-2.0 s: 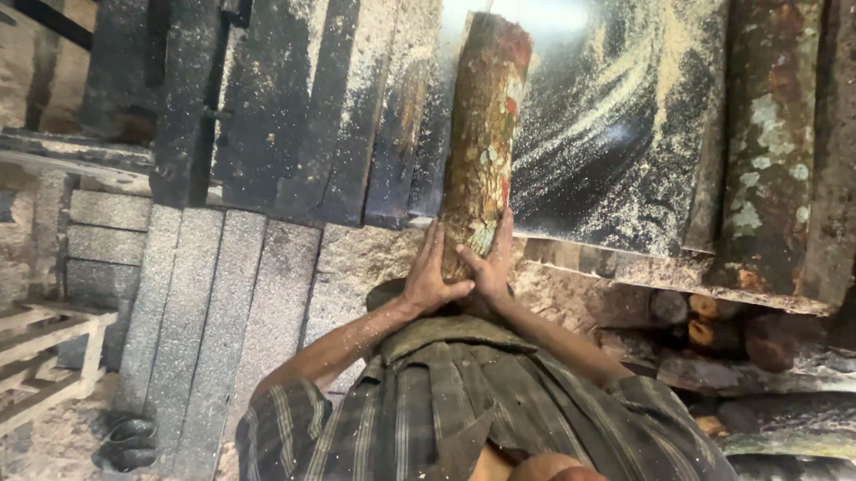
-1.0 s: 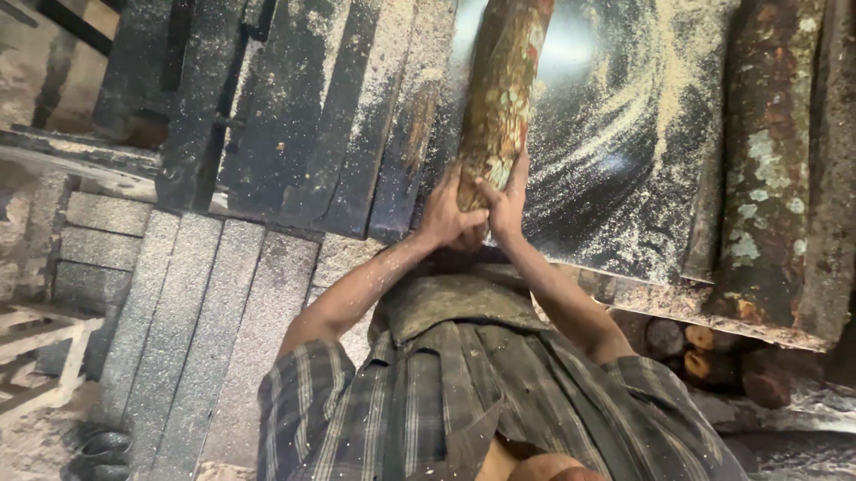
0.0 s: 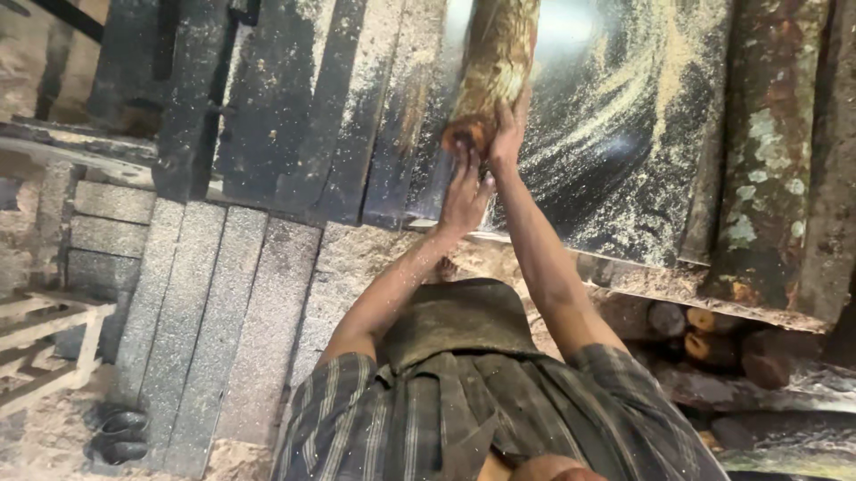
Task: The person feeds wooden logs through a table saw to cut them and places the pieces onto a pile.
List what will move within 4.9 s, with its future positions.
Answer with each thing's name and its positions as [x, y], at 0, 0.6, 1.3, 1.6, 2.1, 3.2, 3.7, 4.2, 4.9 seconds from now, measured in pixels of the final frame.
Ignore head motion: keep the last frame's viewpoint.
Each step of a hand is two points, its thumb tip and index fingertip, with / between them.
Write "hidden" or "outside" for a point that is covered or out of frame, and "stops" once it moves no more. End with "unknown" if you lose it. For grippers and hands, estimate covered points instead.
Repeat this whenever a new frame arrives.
short log with red-marked bark: [495, 56] outside [591, 26] [605, 151] [491, 228] [452, 126] [457, 127] [463, 97] [468, 40]
left hand: [490, 177]/[469, 146] [471, 176]/[450, 144] [463, 253]/[430, 218] [482, 278]/[455, 244] [429, 318]/[441, 317] [427, 258]/[413, 213] [427, 232]/[411, 199] [439, 197]/[428, 167] [437, 115]/[433, 97]
right hand: [503, 101]/[530, 82] outside [638, 61]/[672, 52] [588, 149]/[648, 96] [452, 294]/[513, 248] [433, 181]/[479, 133] [435, 236]/[474, 214] [447, 208]/[480, 188] [446, 135]/[481, 115]

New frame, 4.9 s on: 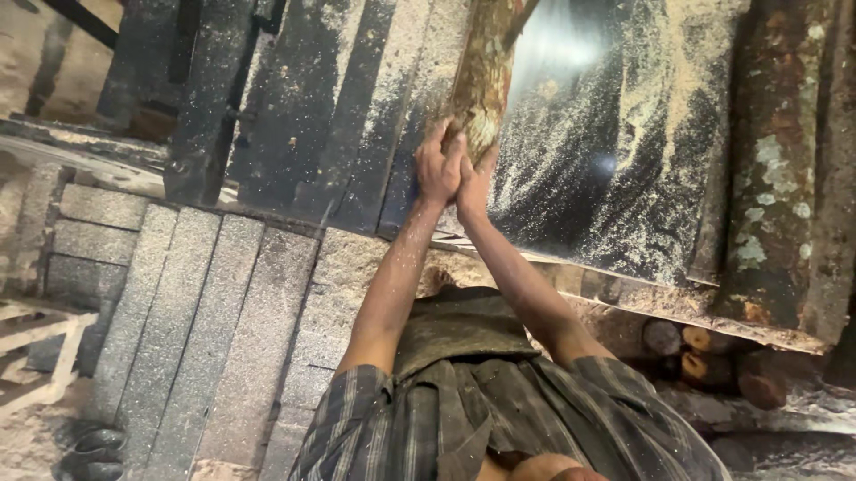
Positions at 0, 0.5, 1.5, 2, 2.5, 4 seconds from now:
long log with pale lichen patches: [773, 163] [773, 163] [814, 231] [755, 218] [667, 215] [517, 351]
left hand: [457, 134]/[451, 116] [452, 67]/[440, 49] [530, 182]/[523, 161] [662, 273]/[639, 252] [595, 258]/[589, 276] [464, 429]/[445, 393]
right hand: [463, 152]/[495, 134] [505, 221]/[510, 196] [696, 305]/[781, 330] [725, 289]/[738, 255] [632, 290]/[653, 247] [470, 454]/[502, 394]

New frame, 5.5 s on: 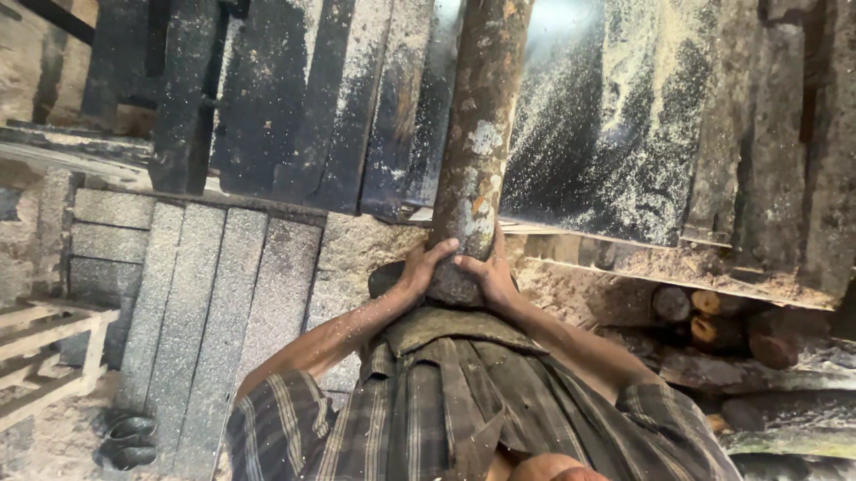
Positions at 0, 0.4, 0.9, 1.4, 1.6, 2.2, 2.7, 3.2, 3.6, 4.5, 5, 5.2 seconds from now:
long log with pale lichen patches: [481, 134] [483, 94] [483, 41] [483, 12] [483, 2] outside outside outside [621, 86] [488, 268] [472, 272] [471, 277]
left hand: [451, 244]/[450, 238] [453, 199]/[448, 200] [458, 132]/[455, 140] [442, 60]/[455, 77] [431, 38]/[445, 61] [369, 95]/[358, 89] [369, 92]/[355, 86] [337, 106]/[330, 85] [429, 252]/[436, 223] [445, 401]/[441, 366] [444, 419]/[422, 356] [445, 427]/[421, 361]
right hand: [460, 262]/[490, 217] [461, 214]/[492, 175] [469, 146]/[496, 116] [485, 65]/[504, 52] [490, 37]/[504, 28] outside outside [666, 39]/[643, 59] [629, 87]/[677, 69] [457, 393]/[509, 332] [444, 398]/[495, 337] [444, 407]/[496, 343]

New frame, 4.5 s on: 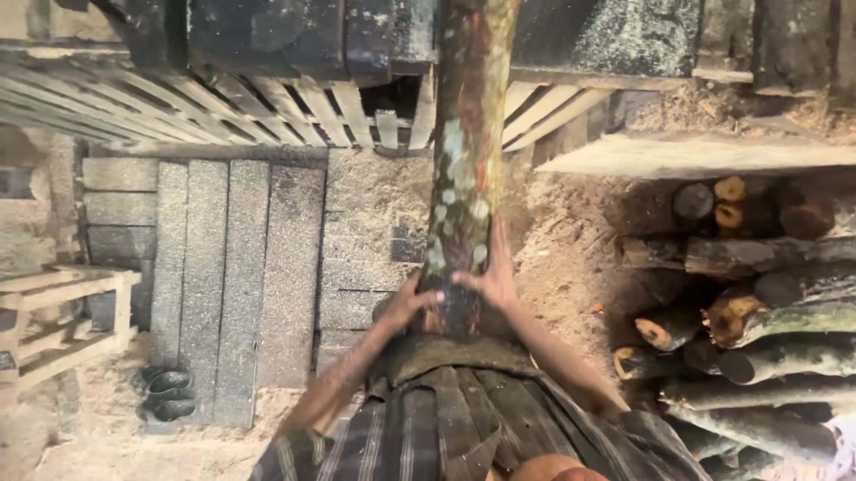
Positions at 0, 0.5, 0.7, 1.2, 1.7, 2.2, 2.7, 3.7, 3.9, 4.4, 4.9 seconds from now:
long log with pale lichen patches: [469, 147] [447, 153] [446, 158] [442, 157] [438, 119] [429, 78] [413, 29] outside outside outside outside
left hand: [440, 294]/[436, 265] [441, 308]/[413, 255] [443, 315]/[411, 259] [443, 341]/[408, 272] [444, 311]/[411, 244] [448, 269]/[410, 204] [443, 228]/[417, 172] [407, 75]/[392, 45] [398, 43]/[384, 15] outside [419, 43]/[391, 6]
right hand: [450, 279]/[499, 211] [437, 287]/[485, 220] [439, 296]/[487, 227] [440, 316]/[486, 246] [445, 284]/[489, 222] [449, 236]/[491, 178] [453, 186]/[488, 134] [461, 34]/outside outside outside [504, 6]/outside

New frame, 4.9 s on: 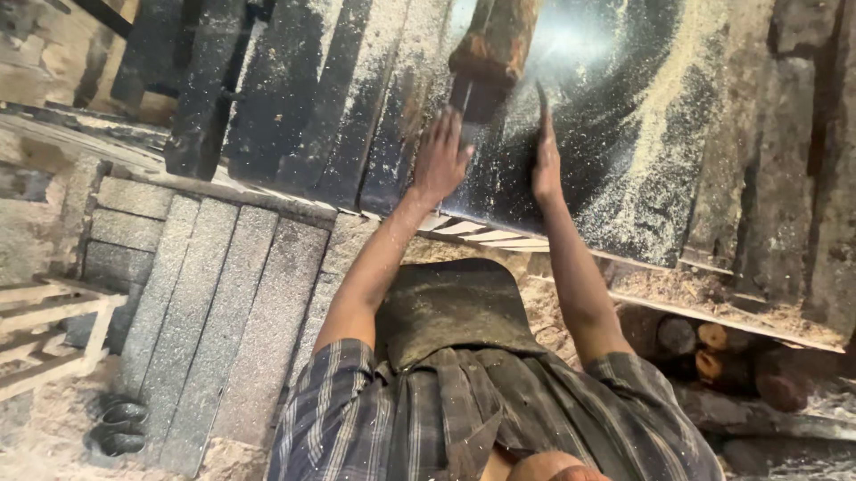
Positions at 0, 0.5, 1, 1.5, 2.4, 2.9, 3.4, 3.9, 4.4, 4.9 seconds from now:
long log with pale lichen patches: [498, 35] [498, 35] [553, 153] [493, 252] [453, 270] [433, 307] [426, 287] [422, 249] [429, 226] [439, 194]
left hand: [468, 148]/[450, 114] [441, 255]/[416, 225] [433, 287]/[420, 267] [466, 346]/[451, 303] [437, 404]/[429, 345] [446, 397]/[434, 339] [455, 355]/[428, 295] [443, 306]/[426, 262] [442, 290]/[415, 255] [431, 279]/[416, 251]
right hand: [550, 140]/[549, 106] [588, 160]/[591, 142] [534, 117]/[592, 74] [461, 277]/[521, 229] [436, 330]/[497, 276] [451, 327]/[510, 271] [463, 377]/[491, 301] [465, 331]/[486, 265] [453, 311]/[449, 295] [440, 312]/[439, 296]

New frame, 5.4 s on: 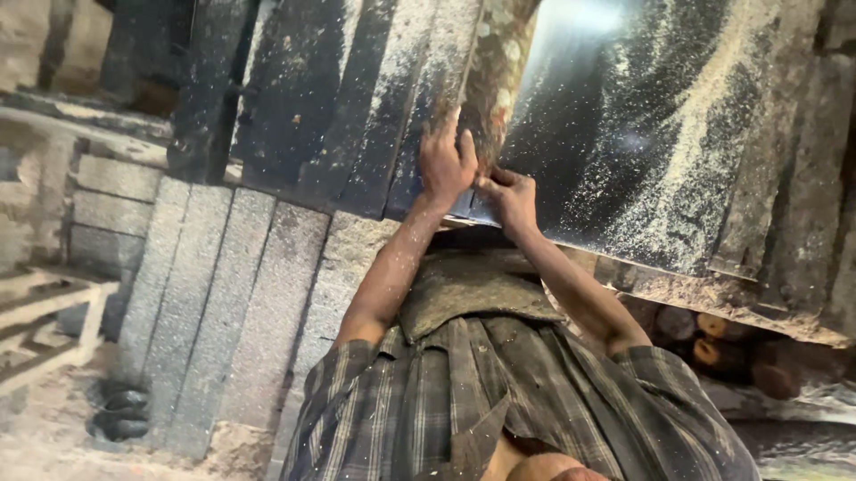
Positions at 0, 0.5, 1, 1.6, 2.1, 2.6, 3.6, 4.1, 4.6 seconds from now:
long log with pale lichen patches: [492, 73] [493, 26] hidden hidden [689, 53] [626, 144] [465, 140] [545, 49] [545, 54]
left hand: [466, 133]/[457, 103] [464, 19]/[454, 7] [453, 89]/[440, 56] [441, 195]/[421, 162] [419, 280]/[390, 266] [485, 288]/[467, 249] [429, 293]/[425, 263] [508, 119]/[510, 84] [490, 193]/[484, 147]
right hand: [478, 179]/[478, 170] [485, 154]/[500, 128] [556, 183]/[580, 165] [607, 151]/[630, 141] [671, 108]/[724, 104] [565, 221]/[619, 194] [451, 285]/[466, 217] [520, 272]/[537, 241] [557, 325]/[579, 308]

